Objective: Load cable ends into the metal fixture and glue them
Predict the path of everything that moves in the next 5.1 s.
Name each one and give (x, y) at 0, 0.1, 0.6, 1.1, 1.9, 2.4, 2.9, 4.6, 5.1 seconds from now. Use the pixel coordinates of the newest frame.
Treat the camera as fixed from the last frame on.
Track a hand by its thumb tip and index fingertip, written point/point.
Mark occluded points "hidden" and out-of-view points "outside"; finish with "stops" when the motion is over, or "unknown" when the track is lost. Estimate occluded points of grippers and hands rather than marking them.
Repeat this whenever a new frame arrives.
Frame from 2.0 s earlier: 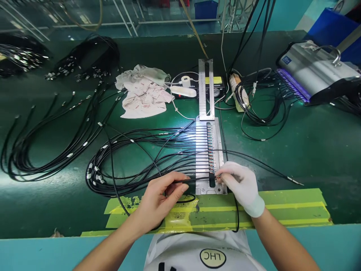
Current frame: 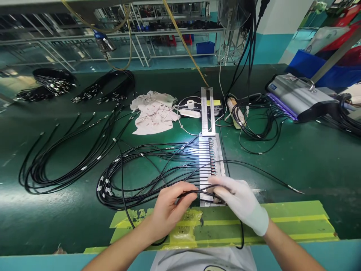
black cable with metal ends: (202, 190) (203, 190) (205, 187) (230, 166) hidden outside hidden hidden hidden
black cable with metal ends: (172, 169) (172, 169) (172, 169) hidden hidden hidden hidden (130, 224) (96, 207)
left hand: (191, 196)/(196, 193) (193, 196)/(199, 195) (198, 192)/(192, 205) (186, 167)/(192, 179) (173, 158)/(175, 150) unknown
right hand: (217, 186)/(211, 178) (216, 186)/(208, 187) (218, 179)/(212, 179) (250, 172)/(244, 168) unknown

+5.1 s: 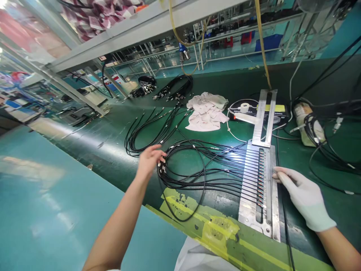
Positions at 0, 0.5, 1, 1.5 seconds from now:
black cable with metal ends: (160, 177) (180, 197) (179, 192) (186, 190)
left hand: (162, 151)/(161, 146) (224, 213)/(231, 211) (240, 208)/(249, 204) (237, 201)/(252, 199)
right hand: (280, 174)/(277, 170) (294, 172)/(286, 168) (291, 172)/(284, 168) (289, 172)/(282, 168)

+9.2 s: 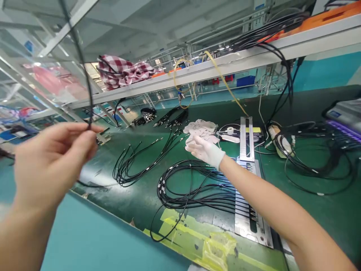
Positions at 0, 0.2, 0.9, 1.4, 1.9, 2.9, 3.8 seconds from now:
black cable with metal ends: (91, 113) (145, 183) (167, 183) (184, 175) (192, 174) (198, 172) (199, 171)
left hand: (107, 141)/(105, 131) (170, 193)/(175, 188) (233, 222)/(235, 223) (237, 202)/(243, 199) (239, 202)/(249, 200) (241, 200)/(251, 198) (235, 206)/(247, 201)
right hand: (194, 145)/(189, 149) (202, 179)/(199, 177) (269, 223)/(263, 207) (267, 185)/(263, 183) stops

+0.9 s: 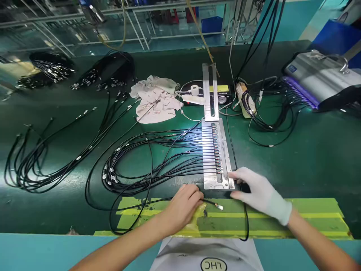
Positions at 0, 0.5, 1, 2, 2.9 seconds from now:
black cable with metal ends: (87, 188) (119, 168) (134, 162) (145, 157) (147, 155)
left hand: (200, 198)/(202, 197) (204, 175)/(210, 170) (206, 175)/(216, 169) (208, 173)/(217, 167) (201, 179)/(214, 171)
right hand: (234, 187)/(230, 174) (233, 150)/(229, 148) stops

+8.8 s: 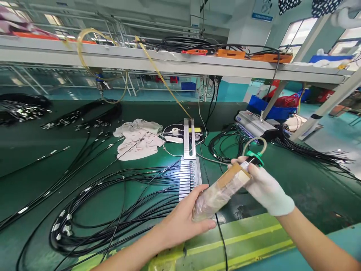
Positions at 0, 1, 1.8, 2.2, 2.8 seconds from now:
glue syringe with green cap: (247, 163) (289, 181) (250, 175) (219, 156) (207, 151)
tape-wrapped syringe sleeve: (220, 193) hidden (207, 139) stops
right hand: (251, 164)/(241, 159) (303, 179)/(278, 179) (245, 178)/(241, 175) (214, 156)/(209, 157) (200, 154)/(200, 153)

